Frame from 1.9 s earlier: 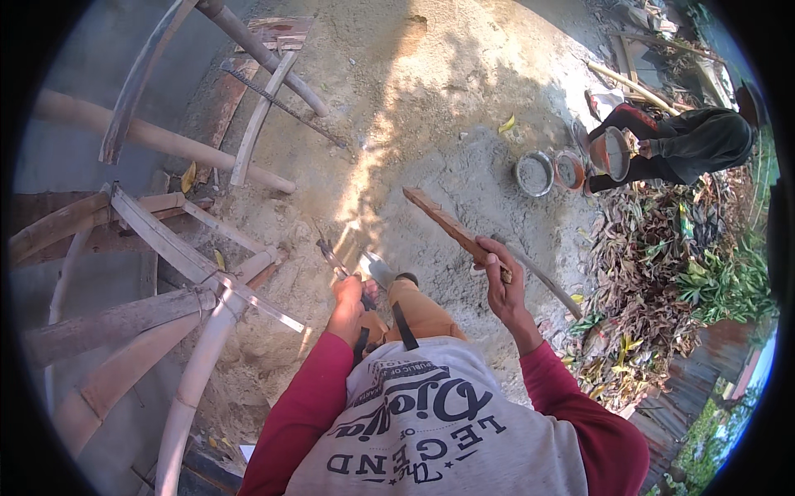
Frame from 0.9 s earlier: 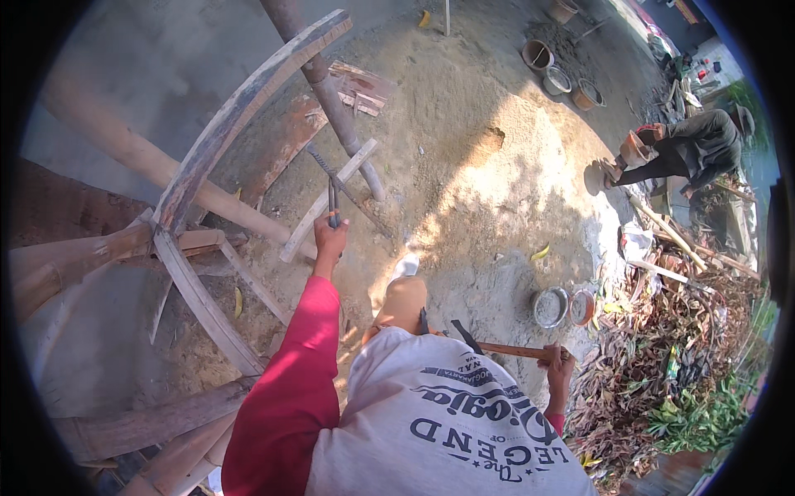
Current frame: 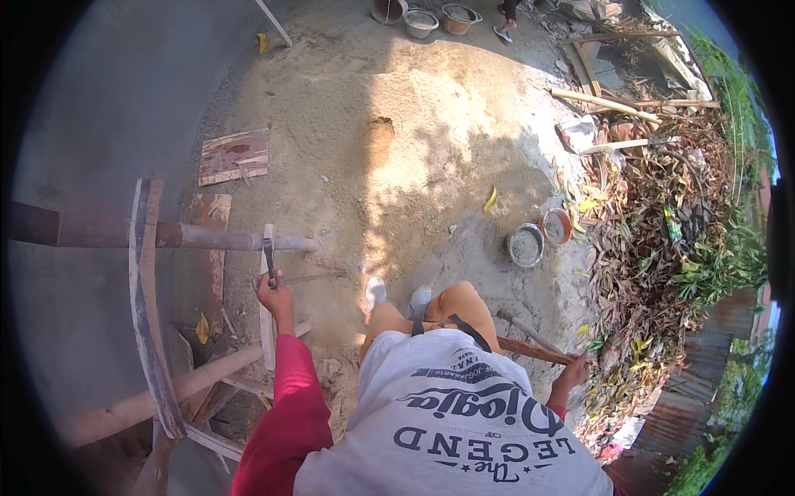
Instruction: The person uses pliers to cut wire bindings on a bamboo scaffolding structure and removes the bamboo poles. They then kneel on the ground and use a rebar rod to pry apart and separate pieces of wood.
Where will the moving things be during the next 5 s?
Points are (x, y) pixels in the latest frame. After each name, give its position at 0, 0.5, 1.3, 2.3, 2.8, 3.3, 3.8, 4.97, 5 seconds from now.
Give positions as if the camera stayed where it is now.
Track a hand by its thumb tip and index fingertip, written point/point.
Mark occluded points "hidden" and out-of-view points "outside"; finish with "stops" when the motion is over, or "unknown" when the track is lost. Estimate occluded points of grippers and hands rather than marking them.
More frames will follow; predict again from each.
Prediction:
metal pincer pliers with dark and orange handles: (270, 262) (356, 211) (522, 35) outside outside outside outside outside outside
dark rebar rod with bent tip: (304, 275) (368, 241) (544, 63) (544, 6) outside outside outside outside outside
long tapered wooden plank: (534, 351) (519, 327) (606, 176) (583, 116) (581, 61) (565, 39) (561, 19) outside outside
left hand: (279, 271)/(274, 271) (359, 229)/(354, 228) (529, 46)/(528, 47) outside outside outside outside outside outside
right hand: (586, 353)/(573, 358) (598, 309)/(585, 314) (658, 140)/(650, 146) (622, 59)/(621, 66) (606, 19)/(604, 22) outside/(585, 2) outside outside outside

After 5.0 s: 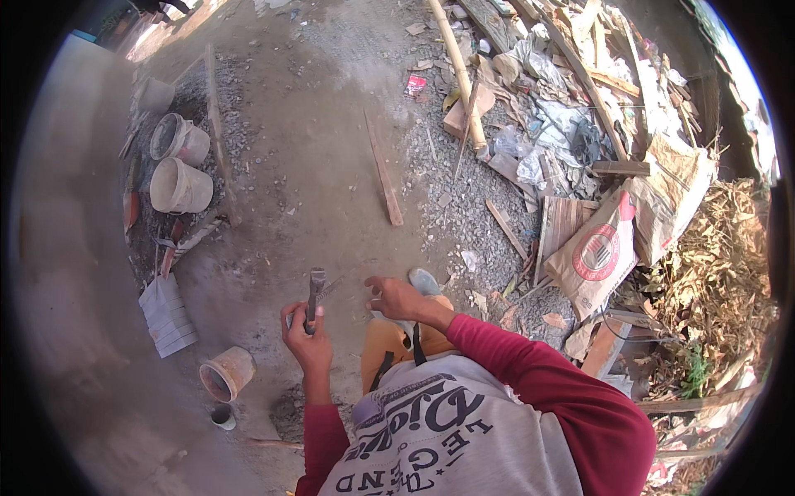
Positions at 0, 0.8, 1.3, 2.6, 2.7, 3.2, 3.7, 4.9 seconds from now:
metal pincer pliers with dark and orange handles: (313, 300) (397, 249) (387, 255) (377, 224) (352, 212) (308, 221) (282, 199) hidden
dark rebar rod with bent tip: (318, 298) (437, 274) (401, 257) (452, 238) (459, 234) (464, 246) (449, 209) (430, 199)
left hand: (320, 307)/(312, 308) (366, 260)/(372, 237) (359, 255)/(359, 250) (371, 238)/(367, 244) (352, 233)/(343, 244) (309, 239)/(300, 240) (280, 216)/(274, 216) (305, 196)/(304, 199)
right hand: (371, 303)/(369, 281) (371, 244)/(378, 237) (340, 233)/(346, 222) (438, 201)/(437, 209) (450, 196)/(446, 204) (487, 223)/(474, 227) (486, 235)/(475, 239) (594, 220)/(592, 221)

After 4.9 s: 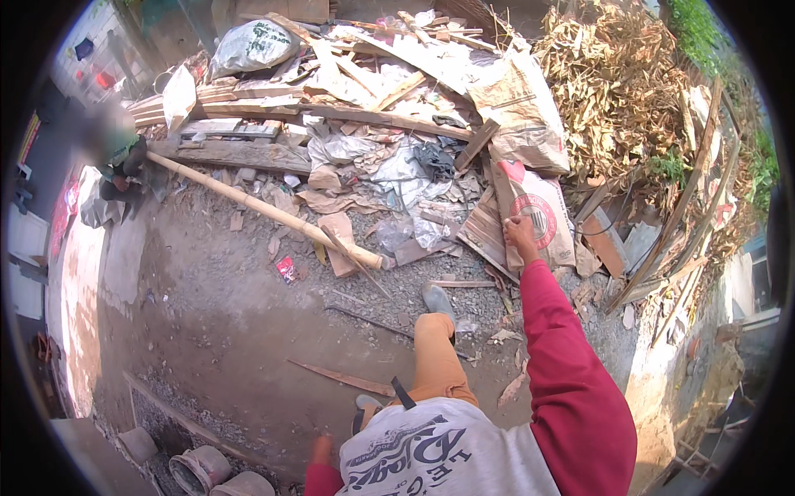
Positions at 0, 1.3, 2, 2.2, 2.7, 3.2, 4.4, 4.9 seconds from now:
metal pincer pliers with dark and orange handles: hidden (405, 436) (396, 493) (402, 494) outside (437, 492) (392, 457) (390, 431)
short wire-bound wooden block: (477, 145) (477, 163) (489, 333) (471, 371) (491, 401) (544, 382) (407, 339) (407, 346)
left hand: (335, 438)/(336, 439) (428, 445)/(425, 457) outside outside outside outside (401, 455)/(403, 453) (404, 432)/(403, 430)
right hand: (508, 220)/(507, 222) (483, 162)/(496, 158) (526, 312)/(526, 314) (501, 358)/(501, 356) (522, 392)/(519, 392) (573, 382)/(568, 380) (428, 344)/(428, 336) (428, 357)/(430, 354)

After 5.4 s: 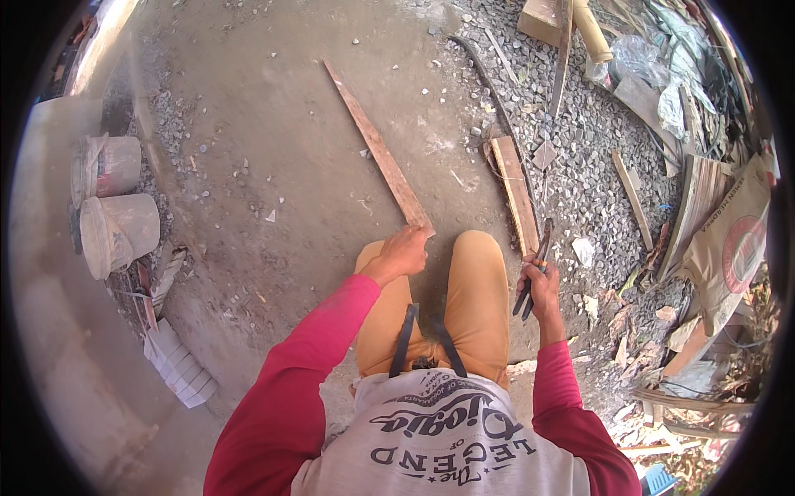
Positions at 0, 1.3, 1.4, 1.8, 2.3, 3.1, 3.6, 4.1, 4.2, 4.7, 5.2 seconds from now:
metal pincer pliers with dark and orange handles: (538, 264) (574, 217) (574, 217) (574, 217) (566, 209) (565, 187) (533, 162) (514, 151) (512, 144) (516, 128) (525, 119)
long tapered wooden plank: (380, 153) (380, 218) (379, 222) (387, 206) (406, 186) (411, 164) (406, 156) (412, 168) stops
short wire-bound wooden block: (514, 196) (506, 182) (496, 178) (482, 166) stops
left hand: (420, 258)/(425, 238) (380, 234)/(373, 217) (381, 240)/(373, 223) (394, 226)/(384, 210) (422, 194)/(411, 175) (427, 169)/(421, 156) (429, 161)/(424, 162) (430, 167)/(426, 160) (433, 165)/(429, 158) stops
right hand: (527, 266)/(525, 261) (503, 205)/(513, 189) (493, 200)/(505, 182) (547, 205)/(557, 192) (564, 222)/(574, 214) (552, 215)/(551, 197) (520, 188)/(522, 185) (508, 181)/(523, 172) (507, 174)/(521, 164) (513, 159)/(526, 151) (527, 152)/(538, 144)

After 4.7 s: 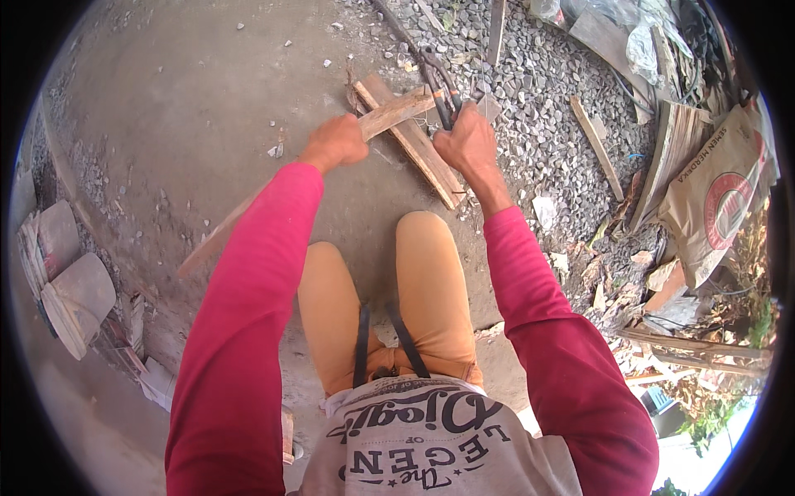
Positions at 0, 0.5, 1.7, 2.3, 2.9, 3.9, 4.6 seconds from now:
metal pincer pliers with dark and orange handles: (443, 93) (455, 82) (495, 90) (468, 129) (471, 48) (477, 100) (525, 200)
long tapered wooden plank: (335, 144) (333, 148) (344, 154) (343, 151) (334, 161) (343, 152) (263, 113)
left hand: (348, 146)/(344, 138) (346, 148)/(344, 141) (355, 156)/(352, 148) (355, 156)/(352, 145) (348, 163)/(345, 153) (352, 158)/(349, 148) (283, 50)/(270, 72)
right hand: (446, 131)/(461, 117) (462, 122)/(476, 108) (460, 133)/(478, 121) (476, 155)/(485, 145) (480, 109)/(494, 90) (484, 140)/(492, 127) (511, 229)/(520, 227)

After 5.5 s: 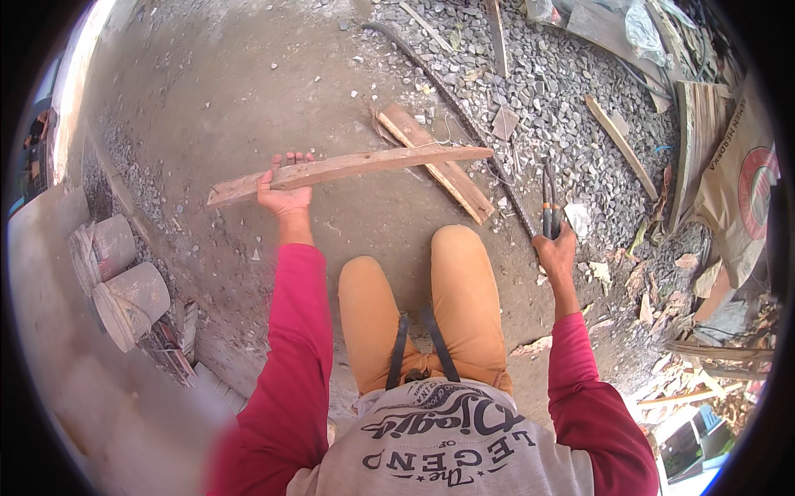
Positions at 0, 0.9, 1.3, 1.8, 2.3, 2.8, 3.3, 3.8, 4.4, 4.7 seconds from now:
metal pincer pliers with dark and orange handles: (550, 202) (527, 196) (500, 196) (427, 170) (447, 136) (438, 125) (429, 176) (453, 154) (560, 179) (560, 179)
long tapered wooden plank: (348, 165) (404, 145) (404, 147) (399, 170) (402, 170) (401, 172) (404, 171) (407, 164) (343, 153) (347, 150)
left hand: (269, 170)/(278, 162) (387, 184)/(359, 190) (371, 199)/(358, 178) (362, 206)/(359, 194) (361, 206)/(358, 194) (360, 210)/(357, 198) (361, 207)/(357, 195) (363, 218)/(356, 198) (356, 197)/(358, 174) (367, 183)/(361, 170)
right hand: (538, 237)/(549, 234) (517, 234)/(530, 230) (497, 233)/(510, 224) (432, 211)/(444, 197) (438, 186)/(450, 179) (424, 185)/(438, 172) (430, 207)/(442, 195) (468, 190)/(476, 180) (516, 199)/(531, 182) (510, 201)/(517, 189)

